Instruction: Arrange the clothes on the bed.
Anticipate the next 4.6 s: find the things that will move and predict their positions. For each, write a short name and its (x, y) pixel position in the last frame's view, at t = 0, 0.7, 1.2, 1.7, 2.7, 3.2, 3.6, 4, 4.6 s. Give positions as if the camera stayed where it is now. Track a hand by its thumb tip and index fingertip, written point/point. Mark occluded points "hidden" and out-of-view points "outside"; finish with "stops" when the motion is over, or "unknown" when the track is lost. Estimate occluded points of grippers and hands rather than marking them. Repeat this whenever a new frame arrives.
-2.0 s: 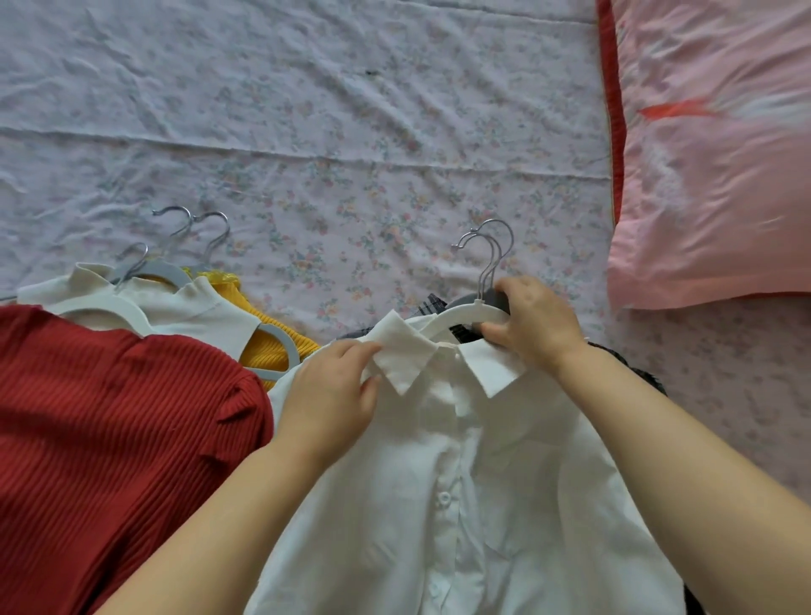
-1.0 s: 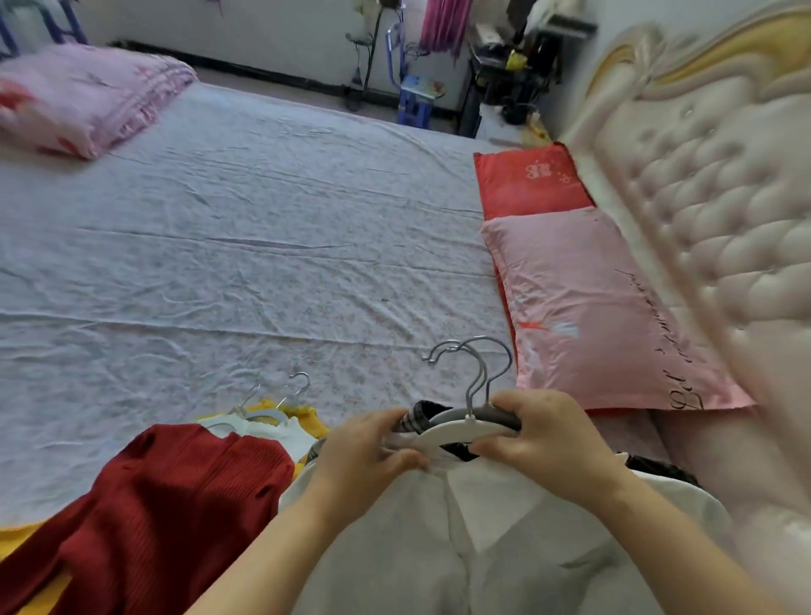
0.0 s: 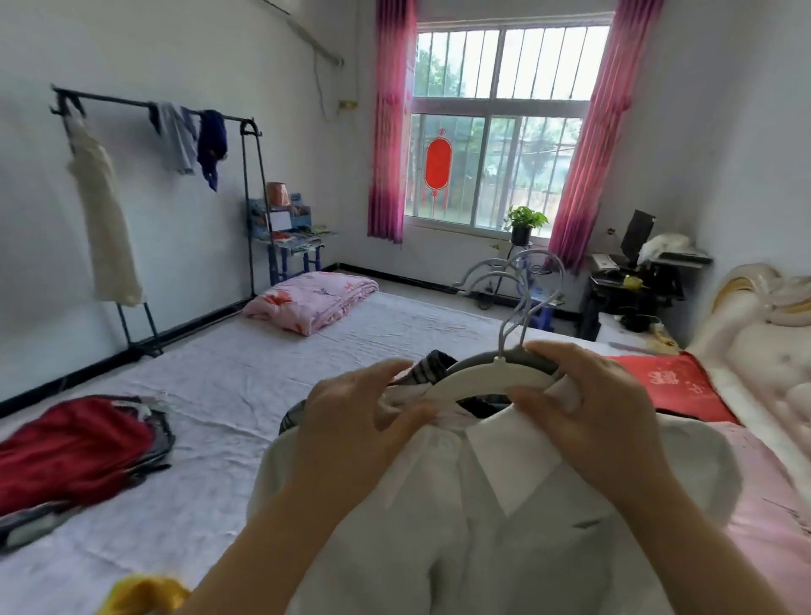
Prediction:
bunch of shirts on hangers with white shirt on top: (475, 552) outside outside outside outside (60, 497) (144, 490) (128, 542) (128, 542)
left hand: (445, 407)/(418, 362) outside outside outside outside (95, 413)/(92, 409) (181, 408)/(187, 400) (168, 442)/(179, 429) (106, 444)/(123, 432)
right hand: (504, 388)/(519, 346) outside outside outside outside (129, 423)/(140, 408) (214, 409)/(224, 402) (205, 460)/(220, 456) (134, 467)/(152, 465)

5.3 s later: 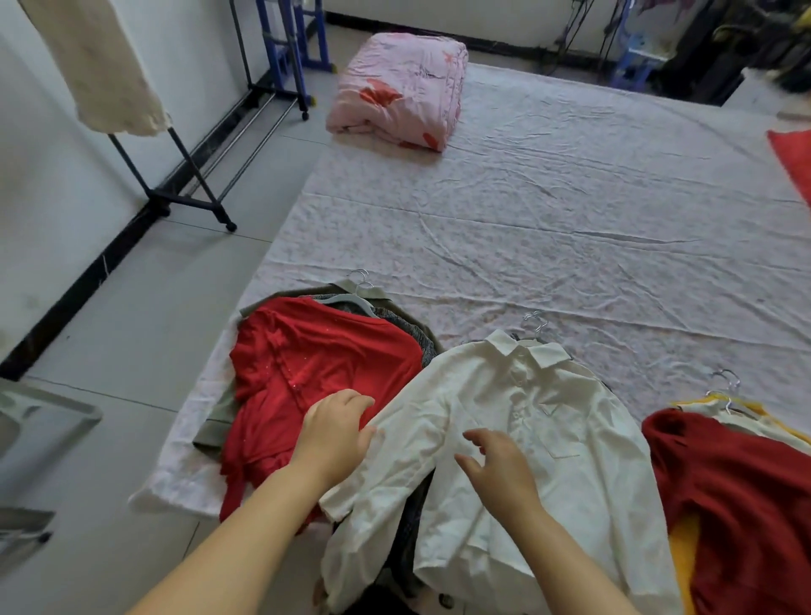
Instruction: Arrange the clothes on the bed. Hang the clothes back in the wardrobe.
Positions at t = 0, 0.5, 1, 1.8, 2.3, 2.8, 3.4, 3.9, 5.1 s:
red short-sleeved top on hanger: (310, 380) (310, 380) (310, 380) (336, 395) (318, 373) (229, 315) outside hidden hidden
left hand: (376, 417)/(375, 387) (327, 406)/(326, 381) (267, 350)/(274, 325) (299, 330)/(302, 314) (293, 316)/(293, 288) (175, 230)/(188, 231) outside unknown
right hand: (457, 447)/(462, 427) (411, 415)/(415, 399) (333, 367)/(345, 354) (356, 307)/(365, 298) (340, 305)/(340, 299) (236, 254)/(223, 239) outside unknown

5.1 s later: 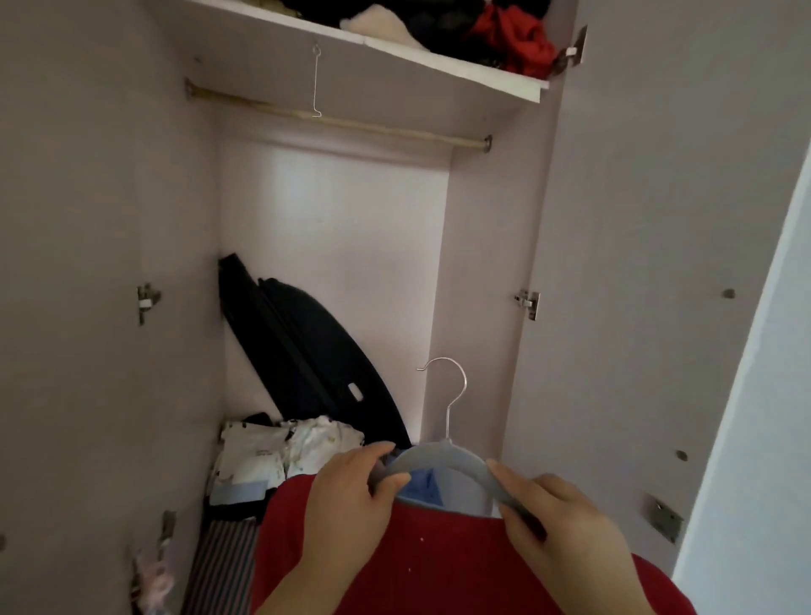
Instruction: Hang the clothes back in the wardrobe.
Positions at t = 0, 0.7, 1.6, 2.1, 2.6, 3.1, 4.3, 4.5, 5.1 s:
red short-sleeved top on hanger: (444, 571) (414, 310) (470, 237) (466, 235) (464, 245) (461, 246) (461, 246) hidden hidden
left hand: (408, 466)/(397, 435) (396, 271)/(396, 253) (409, 215)/(408, 195) (409, 220)/(408, 198) (397, 228)/(396, 207) (373, 280)/(370, 262) outside outside unknown
right hand: (505, 549)/(486, 482) (445, 268)/(439, 248) (491, 173)/(484, 169) (486, 175)/(481, 170) (476, 195)/(473, 187) (434, 288)/(426, 271) outside unknown

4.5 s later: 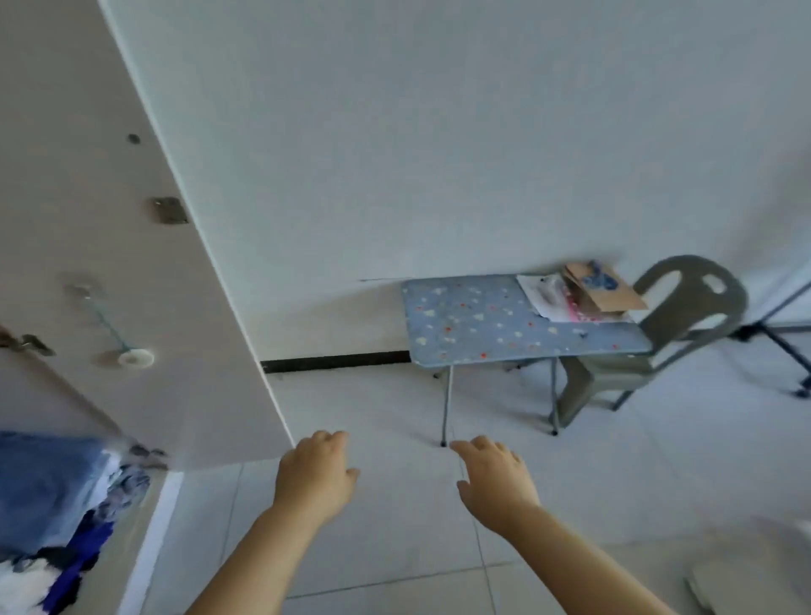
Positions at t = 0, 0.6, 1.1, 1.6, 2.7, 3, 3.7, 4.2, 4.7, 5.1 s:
left hand: (357, 456)/(347, 429) outside outside outside outside outside outside outside outside outside
right hand: (459, 468)/(449, 429) outside outside outside outside outside outside outside outside outside

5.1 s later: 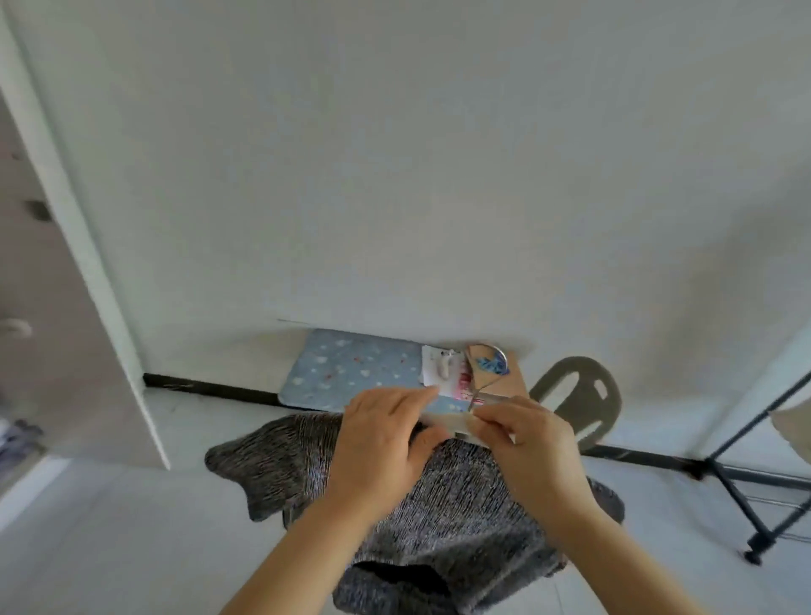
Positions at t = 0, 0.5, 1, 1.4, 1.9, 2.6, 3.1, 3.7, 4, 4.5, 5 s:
gray speckled top on hanger: (437, 514) (241, 452) (6, 421) outside outside outside outside outside outside outside outside
left hand: (448, 424)/(432, 395) (188, 359)/(172, 352) outside outside outside outside outside outside outside outside outside
right hand: (472, 419)/(463, 419) (248, 353)/(231, 339) outside outside outside outside outside outside outside outside outside

